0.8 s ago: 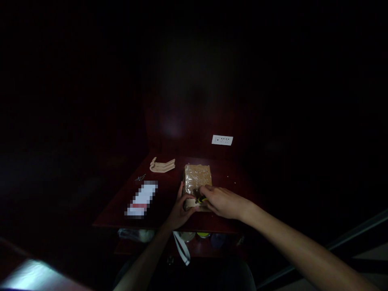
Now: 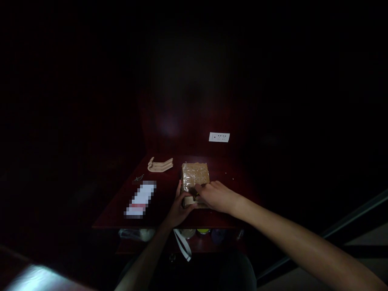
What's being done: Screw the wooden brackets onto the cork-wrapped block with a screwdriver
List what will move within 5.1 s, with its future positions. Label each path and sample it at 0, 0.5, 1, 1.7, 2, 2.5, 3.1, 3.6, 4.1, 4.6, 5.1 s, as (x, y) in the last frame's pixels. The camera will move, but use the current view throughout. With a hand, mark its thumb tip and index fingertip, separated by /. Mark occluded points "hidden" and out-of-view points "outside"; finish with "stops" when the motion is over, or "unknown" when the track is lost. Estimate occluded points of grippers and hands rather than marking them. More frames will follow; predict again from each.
yellow and black screwdriver: (197, 194) (196, 192) (196, 194) (197, 192) (197, 192) (195, 190) (196, 193) (197, 192) (199, 190) (215, 183) (217, 183)
right hand: (196, 202)/(198, 191) (197, 202)/(197, 193) (199, 200)/(197, 192) (199, 196)/(199, 190) (200, 198)/(198, 192) (198, 199)/(196, 192) (200, 198)/(199, 193) (200, 196)/(200, 190) (202, 193)/(202, 189) (222, 188)/(217, 184) (222, 188)/(218, 184)

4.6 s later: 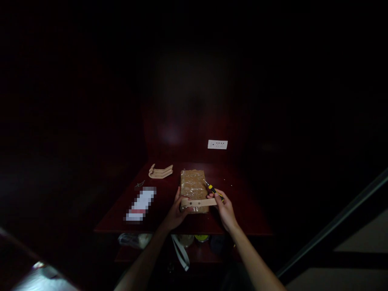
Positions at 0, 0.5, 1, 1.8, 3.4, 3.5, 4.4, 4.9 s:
yellow and black screwdriver: (212, 189) (213, 189) (201, 198) (195, 199) (217, 197) (217, 195) (197, 202) (194, 204)
right hand: (217, 193)/(213, 190) (217, 194)/(214, 190) (205, 202)/(202, 200) (198, 205)/(197, 203) (219, 202)/(217, 196) (219, 201)/(216, 195) (199, 208)/(198, 206) (195, 211)/(195, 208)

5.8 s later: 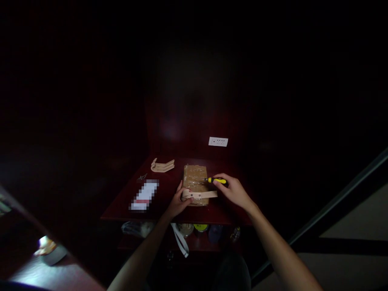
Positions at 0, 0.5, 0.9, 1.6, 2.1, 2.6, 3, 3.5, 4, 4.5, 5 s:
yellow and black screwdriver: (214, 180) (216, 181) (212, 181) (220, 182) (220, 188) stops
cork-wrapped block: (196, 184) (196, 190) stops
left hand: (193, 198)/(192, 193) (193, 198)/(191, 192) (193, 198)/(192, 193) (165, 172)/(166, 168) (150, 168)/(149, 166) (144, 176)/(141, 176) (151, 171)/(149, 171) (195, 177)/(195, 175) (198, 191)/(203, 195) (200, 193)/(202, 196) (199, 195)/(202, 196)
right hand: (216, 182)/(213, 179) (218, 184)/(216, 182) (215, 184)/(213, 182) (223, 185)/(222, 184) (222, 191)/(221, 189) (221, 191)/(221, 189) (221, 190)/(221, 189) (223, 191)/(222, 190) stops

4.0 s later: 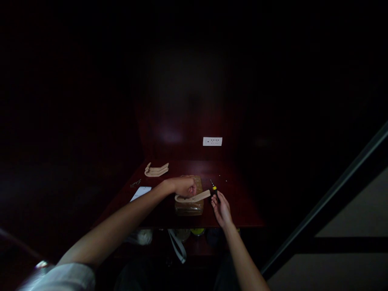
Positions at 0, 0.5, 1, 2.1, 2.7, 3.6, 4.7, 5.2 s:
yellow and black screwdriver: (215, 191) (215, 190) (215, 191) (202, 194) (201, 193) (205, 184) (196, 183) (196, 182)
left hand: (190, 194)/(195, 198) (192, 196)/(194, 199) (191, 198)/(195, 199) (192, 202)/(194, 196) (192, 198)/(195, 197) stops
right hand: (217, 193)/(217, 192) (218, 193)/(217, 192) (218, 194)/(217, 192) (200, 199)/(197, 197) (199, 196)/(195, 196) (204, 188)/(204, 185) (195, 195)/(195, 197) (194, 196)/(195, 196)

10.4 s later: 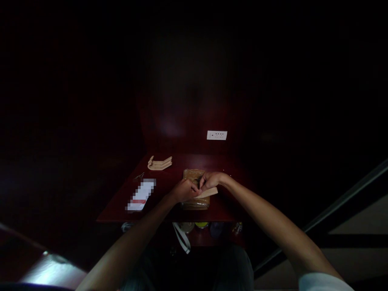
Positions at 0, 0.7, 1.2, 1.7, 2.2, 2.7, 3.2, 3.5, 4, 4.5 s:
yellow and black screwdriver: hidden (212, 182) (208, 178) (207, 179) (201, 182) (201, 184) (201, 183) (210, 175) (207, 178) (203, 180)
right hand: (201, 194)/(201, 192) (212, 187)/(209, 184) (207, 180)/(206, 179) (205, 187)/(207, 185) (202, 189)/(204, 190) (201, 195)/(202, 192) (199, 192)/(203, 191) (209, 172)/(210, 176) (202, 176)/(208, 180) (198, 178)/(204, 180)

